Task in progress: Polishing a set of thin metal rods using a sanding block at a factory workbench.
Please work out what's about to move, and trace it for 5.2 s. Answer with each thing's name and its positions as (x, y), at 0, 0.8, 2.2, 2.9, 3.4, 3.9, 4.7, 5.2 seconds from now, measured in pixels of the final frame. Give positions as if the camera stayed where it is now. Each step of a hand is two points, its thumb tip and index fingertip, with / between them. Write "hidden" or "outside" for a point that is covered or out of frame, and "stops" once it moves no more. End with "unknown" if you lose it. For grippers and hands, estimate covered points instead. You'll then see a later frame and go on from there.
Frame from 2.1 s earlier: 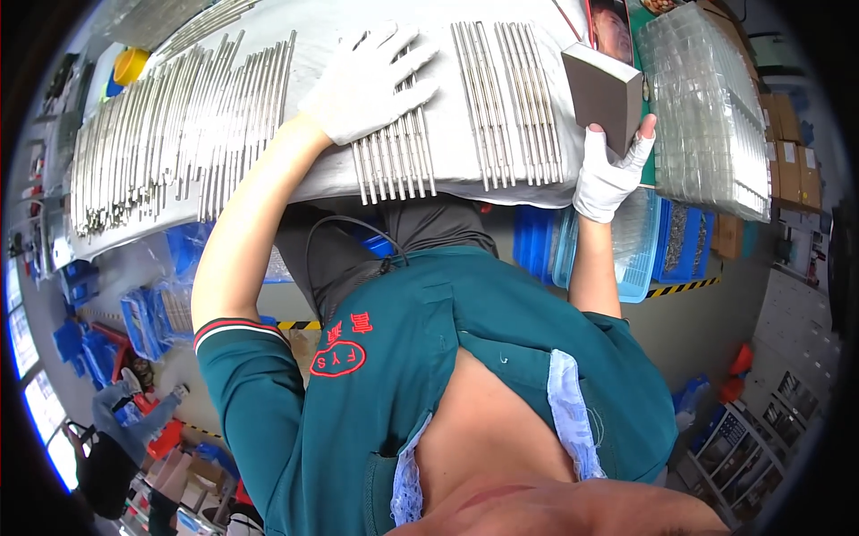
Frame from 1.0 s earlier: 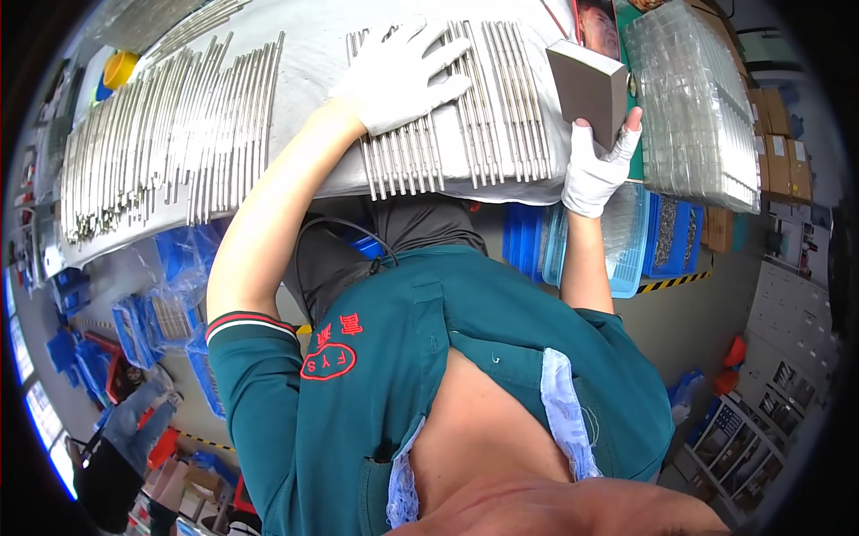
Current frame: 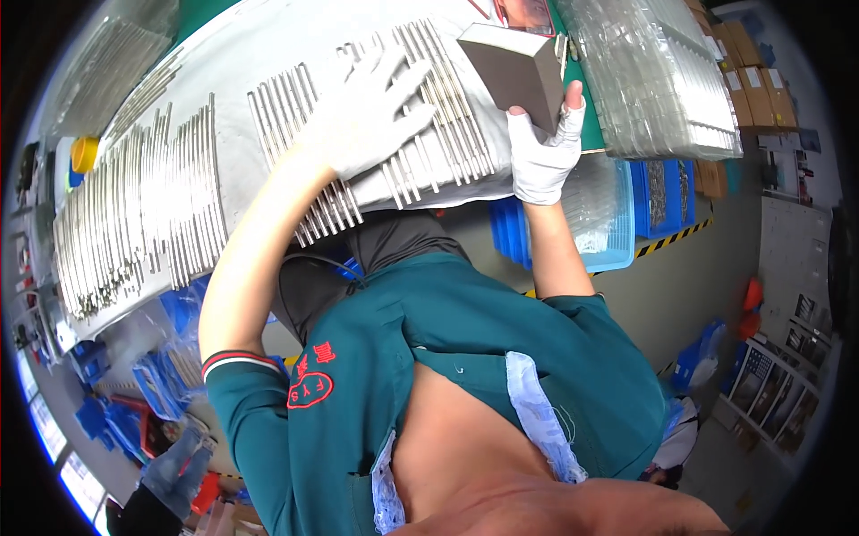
dark gray sanding block: (517, 72) (516, 71) (510, 62) (508, 63) (498, 56) (601, 14) (604, 57) (519, 60)
batch of thin metal rods: (373, 127) (347, 137) (371, 119) (382, 116) stops
left hand: (420, 114)/(423, 65) (388, 129)/(382, 75) (350, 134)/(313, 118) (253, 164)/(231, 151) (217, 272)/(188, 260) (194, 326)/(164, 322) (201, 320)/(174, 310) (226, 275)/(189, 259)
right hand: (507, 106)/(573, 77) (506, 104)/(571, 75) (506, 97)/(558, 64) (504, 98)/(553, 64) (499, 86)/(544, 49) (573, 53)/(654, 39) (581, 87)/(652, 81) (513, 90)/(564, 61)

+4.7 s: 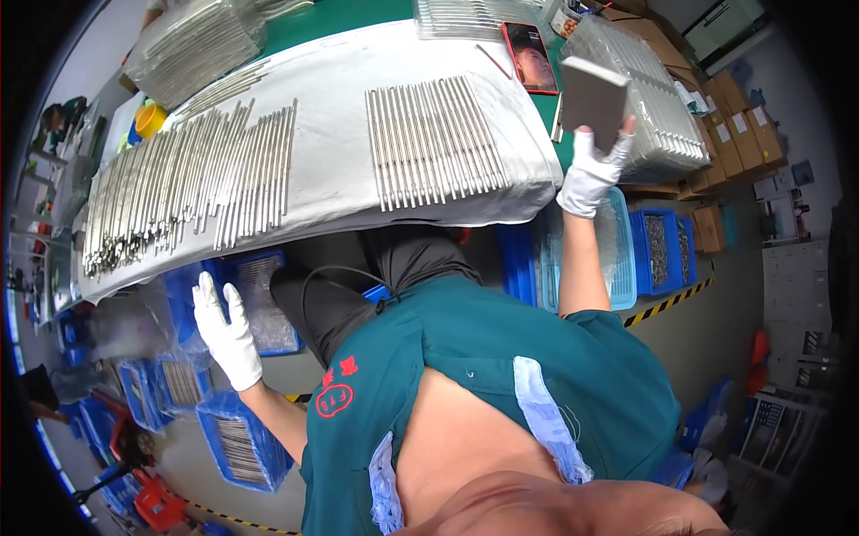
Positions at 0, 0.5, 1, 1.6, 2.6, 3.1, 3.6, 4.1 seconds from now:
dark gray sanding block: (593, 100) (534, 110) (530, 117) stops
left hand: (228, 293)/(204, 275) (273, 247)/(245, 219) (420, 192)/(397, 137) (404, 202)/(379, 145) (442, 197)/(425, 140) (433, 198)/(413, 143) (458, 196)/(437, 137) (492, 204)/(484, 146)
right hand: (579, 125)/(629, 113) (530, 135)/(566, 108) (528, 145)/(561, 114) stops

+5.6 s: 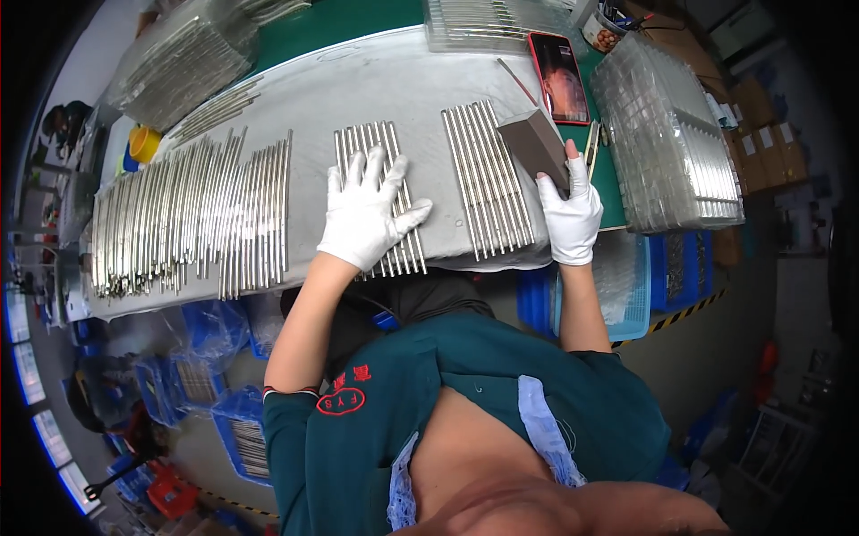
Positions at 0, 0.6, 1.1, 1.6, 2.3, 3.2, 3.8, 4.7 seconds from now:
batch of thin metal rods: (432, 188) (451, 183) stops
left hand: (427, 209)/(398, 156) (413, 211)/(378, 159) (416, 207)/(388, 162) (499, 266)/(505, 212) (483, 263)/(490, 209) (375, 196)/(367, 167) (377, 200)/(368, 167) (383, 187)/(369, 154)

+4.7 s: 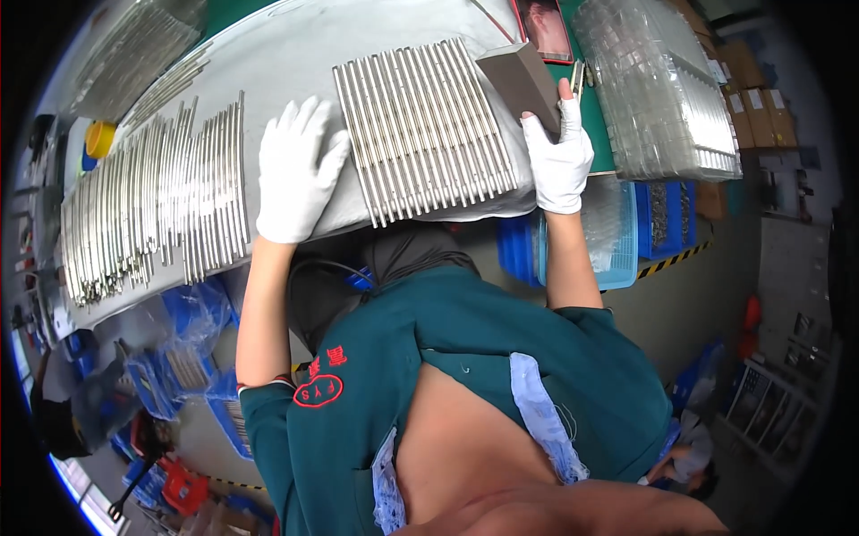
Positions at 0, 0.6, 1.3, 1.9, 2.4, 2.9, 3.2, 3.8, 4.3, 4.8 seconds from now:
dark gray sanding block: (521, 84) (526, 87) (521, 87) (521, 84) (538, 89) (539, 91) (539, 91) (530, 84) (346, 17) (347, 17)
batch of thin metal rods: (421, 130) (418, 134) (417, 135) (407, 139) (397, 137) (384, 136) (397, 133) (418, 128) (420, 118) (425, 116)
left hand: (345, 139)/(328, 104) (433, 122)/(432, 75) (446, 122)/(445, 76) (412, 121)/(405, 74) (462, 141)/(470, 98) (440, 163)/(438, 112) (470, 183)/(463, 117) (451, 156)/(432, 98) (357, 164)/(332, 125) (354, 164)/(330, 127)
right hand: (522, 116)/(558, 79) (531, 115)/(568, 79) (526, 114)/(564, 77) (524, 115)/(562, 79) (530, 121)/(582, 90) (531, 126)/(586, 96) (528, 126)/(583, 96) (529, 114)/(578, 83) (366, 15)/(382, 5) (430, 135)/(418, 84)

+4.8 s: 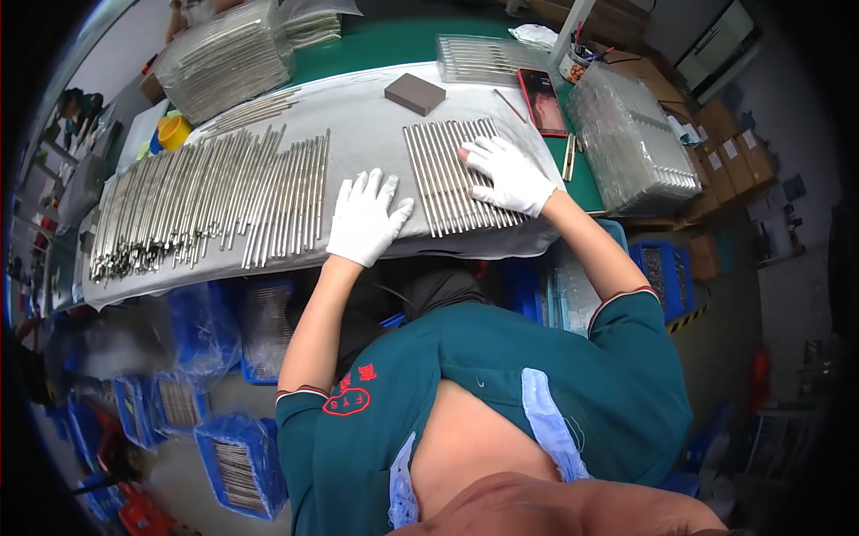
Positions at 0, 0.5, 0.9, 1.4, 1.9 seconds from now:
batch of thin metal rods: (464, 176) (448, 179) (434, 182) (425, 185) (426, 186)
left hand: (409, 206)/(390, 177) (452, 216)/(425, 165) (411, 205)/(386, 165) (409, 201)/(391, 170) (407, 204)/(389, 173)
right hand: (468, 190)/(460, 151) (442, 210)/(430, 174) (463, 204)/(451, 162) (440, 219)/(427, 172) (460, 210)/(453, 171)

